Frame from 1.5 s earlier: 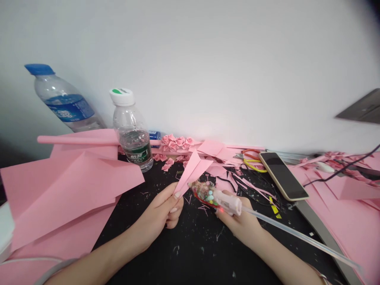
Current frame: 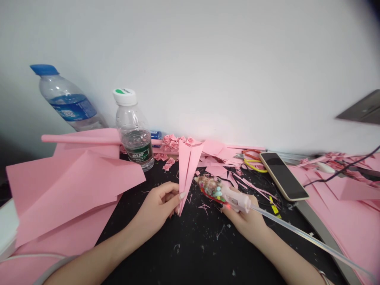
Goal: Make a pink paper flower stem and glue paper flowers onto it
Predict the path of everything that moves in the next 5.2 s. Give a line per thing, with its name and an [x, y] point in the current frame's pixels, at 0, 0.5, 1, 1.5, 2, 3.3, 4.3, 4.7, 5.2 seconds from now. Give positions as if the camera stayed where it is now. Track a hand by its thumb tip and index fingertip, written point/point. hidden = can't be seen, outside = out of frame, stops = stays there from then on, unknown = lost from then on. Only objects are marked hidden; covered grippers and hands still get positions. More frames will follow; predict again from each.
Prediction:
pale pink hot glue gun: [224, 194] [222, 194] [220, 195] [218, 198] [216, 202] [223, 193] [221, 197] [219, 198] [217, 203]
left hand: [188, 193]/[185, 201] [187, 195]/[186, 192] [186, 193]/[185, 189] [185, 191]/[185, 187] [185, 189]/[184, 186] [188, 193]/[188, 193] [188, 192]/[189, 190] [186, 190]/[186, 190] [185, 188]/[184, 188]
right hand: [223, 202]/[228, 209] [223, 203]/[229, 212] [221, 204]/[228, 213] [218, 207]/[227, 214] [216, 210]/[226, 216] [221, 202]/[226, 215] [218, 206]/[224, 219] [218, 207]/[225, 221] [217, 213]/[224, 223]

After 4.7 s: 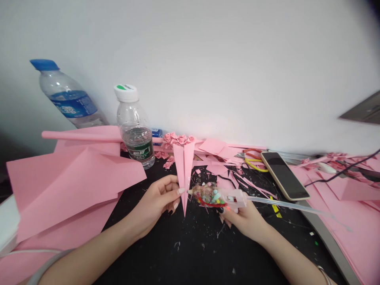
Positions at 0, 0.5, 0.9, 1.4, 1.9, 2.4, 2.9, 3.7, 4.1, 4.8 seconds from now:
folded pink paper piece: [184, 172] [183, 171] [189, 177] [193, 183] [194, 183] [194, 182] [192, 174] [187, 203] [183, 201] [180, 196]
pale pink hot glue gun: [220, 196] [217, 201] [230, 188] [236, 181] [243, 177] [248, 171] [252, 164] [250, 176] stops
left hand: [187, 188]/[186, 189] [185, 186]/[185, 186] [189, 195]/[188, 197] [192, 201]/[189, 202] [191, 202]/[187, 203] [191, 202]/[187, 203] [186, 193]/[189, 190] [175, 202]/[185, 208] [171, 197]/[178, 204] [157, 194]/[171, 199]
right hand: [219, 206]/[225, 219] [217, 211]/[224, 221] [225, 197]/[227, 208] [229, 191]/[231, 200] [234, 186]/[236, 199] [239, 181]/[238, 190] [252, 174]/[257, 165] [197, 196]/[198, 198] [196, 194]/[198, 199] [202, 200]/[190, 198]

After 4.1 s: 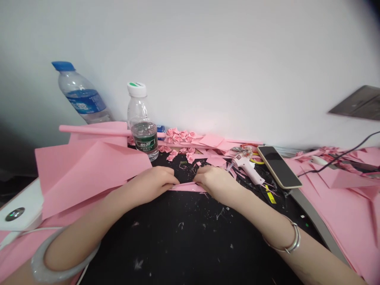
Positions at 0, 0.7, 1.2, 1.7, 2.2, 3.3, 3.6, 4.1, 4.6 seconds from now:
folded pink paper piece: [186, 188] [184, 184] [184, 184] [184, 184] [187, 183] [185, 183] [185, 181] [196, 180] [203, 184]
left hand: [176, 184]/[182, 190] [163, 182]/[175, 187] [151, 187]/[174, 188] [164, 186]/[182, 187] [165, 188]/[177, 187] [166, 187]/[170, 182] [168, 184]/[169, 181] [182, 181]/[182, 183] [191, 185]/[193, 187]
right hand: [198, 181]/[200, 187] [204, 187]/[192, 186] [206, 196]/[190, 183] [198, 196]/[187, 182] [204, 191]/[195, 183] [204, 184]/[200, 184] [207, 183]/[201, 183] [221, 183]/[212, 183] [228, 187]/[219, 188]

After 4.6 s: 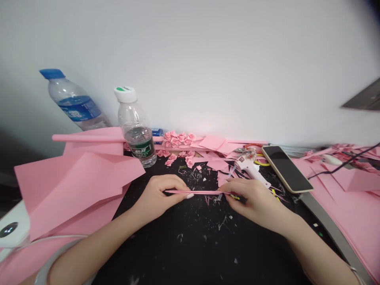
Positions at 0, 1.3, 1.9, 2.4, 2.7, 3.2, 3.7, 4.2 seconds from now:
folded pink paper piece: [202, 192] [200, 194] [200, 194] [198, 198] [198, 198] [197, 201] [197, 203] [198, 209]
left hand: [189, 194]/[190, 196] [186, 195]/[184, 200] [185, 195]/[182, 203] [187, 197]/[186, 206] [187, 196]/[187, 203] [189, 200]/[187, 207] [190, 201]/[190, 207] [195, 208]/[196, 214]
right hand: [229, 195]/[219, 196] [229, 195]/[218, 196] [228, 195]/[217, 196] [220, 199]/[208, 200] [221, 200]/[210, 200] [216, 203]/[205, 204] [213, 206]/[202, 207] [205, 207]/[201, 212]

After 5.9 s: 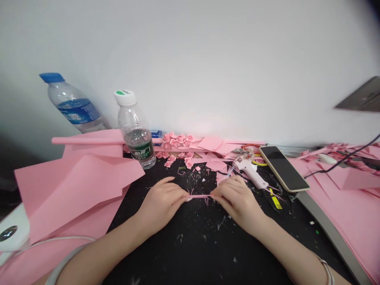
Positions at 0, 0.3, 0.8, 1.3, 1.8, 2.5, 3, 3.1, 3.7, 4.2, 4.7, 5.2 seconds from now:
folded pink paper piece: [200, 196] [201, 191] [201, 187] [202, 169] [199, 161] [197, 160] [197, 160] [197, 160] [197, 160] [196, 160] [184, 153] [184, 157]
red and yellow handled scissors: [255, 157] [255, 157] [255, 157] [255, 157] [255, 157] [255, 157] [255, 157] [255, 154] [258, 143] [270, 125] [251, 156] [228, 169]
smartphone in a pale case: [284, 169] [284, 169] [284, 169] [284, 169] [281, 164] [287, 166] [298, 171] stops
left hand: [187, 195]/[189, 200] [183, 192]/[188, 195] [182, 189]/[186, 192] [177, 182]/[181, 186] [178, 180]/[182, 181] [177, 179]/[182, 179] [178, 179]/[182, 180] [178, 179]/[182, 180] [178, 179]/[182, 180] [177, 179]/[182, 179] [177, 175]/[179, 173] [176, 175]/[180, 173]
right hand: [214, 193]/[213, 198] [219, 187]/[220, 192] [222, 182]/[225, 187] [248, 163]/[243, 160] [263, 153]/[276, 149] [277, 156]/[293, 149] [257, 158]/[254, 156] [256, 159]/[255, 156] [264, 146]/[258, 144] [285, 130]/[273, 124] [251, 166]/[255, 168] [230, 183]/[228, 173]

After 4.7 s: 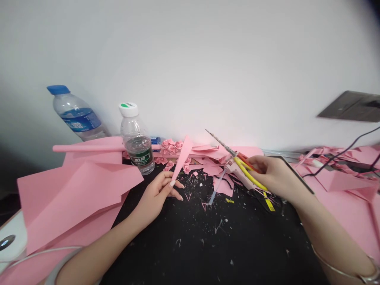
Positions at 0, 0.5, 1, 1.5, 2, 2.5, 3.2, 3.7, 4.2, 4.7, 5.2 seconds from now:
folded pink paper piece: [182, 159] [182, 163] [177, 159] [190, 172] [186, 178] [186, 178] [187, 181] [184, 185] [183, 183] [186, 187] [187, 190]
red and yellow handled scissors: [240, 162] [221, 175] [224, 184] [220, 195] [217, 199] [216, 201] [217, 202] [218, 201] [227, 180] [269, 154] [267, 163]
left hand: [176, 180]/[177, 178] [175, 180]/[178, 178] [169, 177]/[171, 183] [176, 184]/[177, 194] [179, 187]/[179, 198] [176, 188]/[178, 195] [177, 190]/[179, 200] [178, 189]/[175, 202] [178, 188]/[186, 184] [179, 191]/[189, 184] [181, 192]/[190, 187]
right hand: [244, 170]/[248, 173] [225, 187]/[223, 178] [223, 198]/[226, 186] [222, 205]/[226, 197] [220, 208]/[223, 202] [221, 218]/[221, 203] [215, 216]/[226, 210] [214, 212]/[232, 209] [228, 189]/[234, 189] [269, 158]/[280, 160] [269, 167]/[273, 164]

